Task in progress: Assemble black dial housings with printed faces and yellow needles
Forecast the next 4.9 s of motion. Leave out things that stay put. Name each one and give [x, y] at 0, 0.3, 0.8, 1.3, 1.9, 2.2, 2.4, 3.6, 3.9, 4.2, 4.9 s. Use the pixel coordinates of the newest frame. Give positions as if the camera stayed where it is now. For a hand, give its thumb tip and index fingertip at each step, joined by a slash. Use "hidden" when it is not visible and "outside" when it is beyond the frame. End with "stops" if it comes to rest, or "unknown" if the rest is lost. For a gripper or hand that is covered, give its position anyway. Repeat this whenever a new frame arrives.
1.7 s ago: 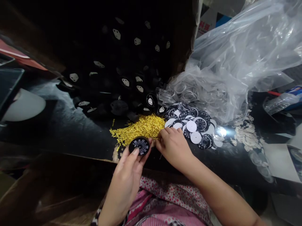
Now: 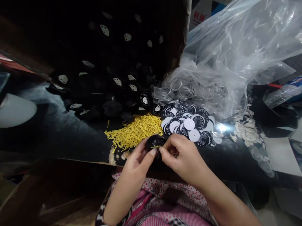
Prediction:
black dial housing: [155, 144] [155, 143] [159, 142] [158, 136] [158, 151] hidden hidden hidden hidden hidden hidden
yellow needle: [156, 148] [158, 145] [161, 142] hidden hidden hidden hidden hidden hidden hidden hidden
clear round cover: hidden hidden hidden [158, 134] [158, 151] hidden hidden hidden hidden hidden hidden
black dial housing: hidden hidden hidden hidden hidden hidden hidden [154, 152] [153, 142] [150, 143] [161, 148]
printed dial face: hidden hidden hidden hidden hidden hidden hidden [191, 123] [169, 138] [174, 138] [163, 148]
left hand: [155, 147]/[154, 137] [152, 147]/[156, 138] [154, 142]/[156, 135] [151, 133]/[158, 132] [158, 156]/[159, 144] [79, 174]/[75, 159] [79, 128]/[71, 118] [148, 146]/[156, 141] [141, 137]/[154, 133] [143, 141]/[153, 137] [163, 152]/[162, 141]
right hand: [161, 148]/[165, 153] [160, 144]/[160, 146] [187, 96]/[188, 90] [161, 144]/[158, 134] [161, 134]/[162, 147] [148, 146]/[146, 151] [146, 151]/[144, 156] [194, 122]/[193, 123] [179, 138]/[172, 133] [176, 139]/[170, 130] [166, 148]/[170, 144]

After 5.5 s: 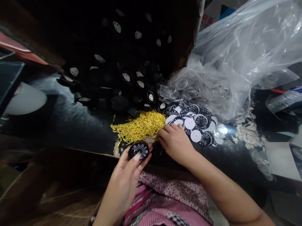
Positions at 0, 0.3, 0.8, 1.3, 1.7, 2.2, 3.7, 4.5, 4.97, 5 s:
black dial housing: [139, 151] [139, 148] [142, 144] [154, 139] [146, 146] [140, 145] [158, 144] [160, 138] stops
printed dial face: [140, 151] [140, 148] [142, 144] [154, 138] [147, 146] [141, 145] hidden [161, 139] [161, 136] [161, 136]
yellow needle: hidden hidden hidden hidden hidden hidden [160, 149] [161, 141] [161, 137] [161, 137]
left hand: [141, 149]/[140, 141] [139, 147]/[139, 137] [141, 142]/[144, 134] [157, 139]/[152, 132] [144, 145]/[149, 137] [141, 144]/[140, 137] [162, 148]/[159, 141] [158, 140]/[157, 134] [155, 138]/[156, 131] [155, 138]/[156, 132]
right hand: [159, 136]/[160, 137] [159, 137]/[161, 137] [158, 142]/[161, 143] [163, 144]/[162, 147] [168, 141]/[168, 144] [174, 142]/[171, 142] [166, 147]/[168, 154] [167, 136]/[165, 138] [184, 99]/[179, 95] [184, 98]/[179, 96]

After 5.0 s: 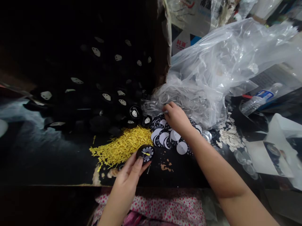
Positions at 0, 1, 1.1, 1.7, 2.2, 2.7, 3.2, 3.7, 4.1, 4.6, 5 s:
black dial housing: [145, 154] [145, 165] [122, 196] hidden hidden hidden hidden hidden hidden hidden hidden
clear round cover: hidden [146, 165] [123, 198] hidden hidden hidden hidden hidden hidden hidden hidden
black dial housing: hidden hidden hidden hidden [116, 165] [141, 163] [145, 161] [147, 160] [150, 161] [131, 175] [128, 167]
printed dial face: hidden hidden hidden hidden [176, 135] [172, 142] [156, 156] [150, 160] [153, 162] [132, 174] [128, 167]
left hand: [140, 157]/[142, 149] [145, 172]/[146, 156] [115, 201]/[119, 181] [60, 128]/[50, 120] [105, 160]/[114, 153] [132, 159]/[144, 152] [135, 160]/[143, 150] [143, 162]/[144, 150] [147, 166]/[148, 153] [131, 177]/[129, 166] [129, 167]/[131, 156]
right hand: [168, 112]/[163, 110] [145, 146]/[150, 160] [141, 154]/[145, 163] [140, 172]/[141, 178] [177, 137]/[177, 129] [173, 146]/[174, 136] [160, 159]/[156, 152] [154, 154]/[157, 156] [154, 157]/[162, 158] [151, 160]/[150, 161] [145, 157]/[145, 158]

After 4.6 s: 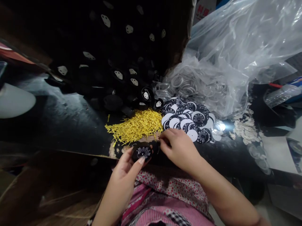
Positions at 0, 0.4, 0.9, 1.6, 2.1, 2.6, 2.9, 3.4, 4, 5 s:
black dial housing: [142, 152] [140, 145] [143, 145] [155, 141] [153, 140] [157, 139] [155, 136] [160, 142] [95, 182] hidden
printed dial face: [143, 152] [140, 145] [144, 145] [156, 141] [154, 140] [159, 139] [156, 136] hidden hidden hidden
clear round cover: hidden hidden hidden hidden hidden hidden [188, 98] [161, 141] [98, 181] hidden
left hand: [143, 154]/[141, 144] [140, 145]/[142, 136] [143, 145]/[143, 135] [159, 145]/[155, 137] [157, 146]/[154, 134] [156, 140]/[155, 133] [151, 139]/[151, 132] [161, 144]/[162, 134] [105, 182]/[103, 165] [128, 133]/[136, 128]
right hand: [161, 141]/[160, 143] [155, 138]/[156, 139] [160, 143]/[162, 145] [162, 144]/[163, 149] [162, 144]/[159, 144] [169, 124]/[166, 126] [187, 98]/[184, 95] [161, 133]/[159, 134] [152, 138]/[152, 143] [194, 140]/[195, 128]

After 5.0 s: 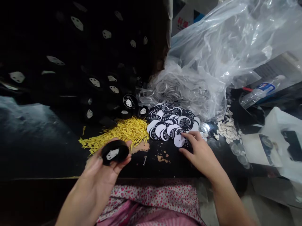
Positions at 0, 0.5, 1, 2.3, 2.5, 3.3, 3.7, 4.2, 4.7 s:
black dial housing: [115, 153] [134, 149] [140, 152] [111, 161] [124, 158] [136, 151] [134, 159] [139, 151] [143, 141]
printed dial face: [179, 141] [148, 150] [142, 153] [112, 161] [124, 157] [137, 151] [139, 150] [141, 149] [145, 141]
yellow needle: hidden hidden hidden hidden hidden [136, 155] [137, 163] [141, 150] [145, 141]
left hand: [106, 149]/[117, 141] [123, 146]/[137, 138] [134, 151]/[137, 142] [115, 161]/[119, 153] [124, 158]/[126, 151] [138, 156]/[137, 146] [137, 161]/[138, 151] [138, 158]/[136, 146] [143, 145]/[142, 136]
right hand: [182, 145]/[182, 133] [153, 156]/[151, 153] [148, 147]/[147, 146] [137, 149]/[140, 151] [139, 153]/[141, 154] [143, 154]/[143, 158] [144, 160]/[146, 169] [145, 153]/[143, 153] [162, 117]/[159, 118]

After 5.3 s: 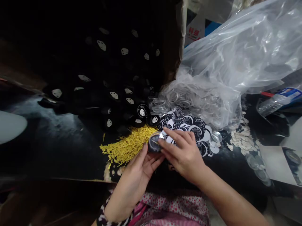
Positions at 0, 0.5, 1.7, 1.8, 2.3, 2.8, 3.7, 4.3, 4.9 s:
black dial housing: [155, 144] [160, 159] hidden hidden hidden hidden hidden hidden hidden
yellow needle: [155, 143] [162, 161] hidden hidden hidden hidden hidden hidden hidden
clear round cover: [157, 141] [161, 159] hidden hidden hidden hidden hidden hidden hidden
black dial housing: hidden hidden [130, 152] [160, 153] [161, 149] [151, 156] [159, 153] [155, 171] [132, 164]
printed dial face: hidden hidden [199, 149] [192, 145] [185, 138] [171, 147] [164, 154] [157, 173] [133, 165]
left hand: [147, 143]/[155, 140] [162, 162]/[162, 147] [128, 153]/[124, 143] [159, 150]/[158, 143] [156, 143]/[163, 140] [143, 154]/[149, 147] [152, 156]/[155, 147] [156, 172]/[155, 159] [131, 164]/[129, 152]
right hand: [167, 146]/[161, 138] [163, 139]/[164, 152] [200, 153]/[199, 142] [192, 149]/[191, 138] [190, 139]/[186, 137] [172, 149]/[170, 142] [171, 148]/[168, 146] [163, 168]/[159, 162] [148, 154]/[150, 154]

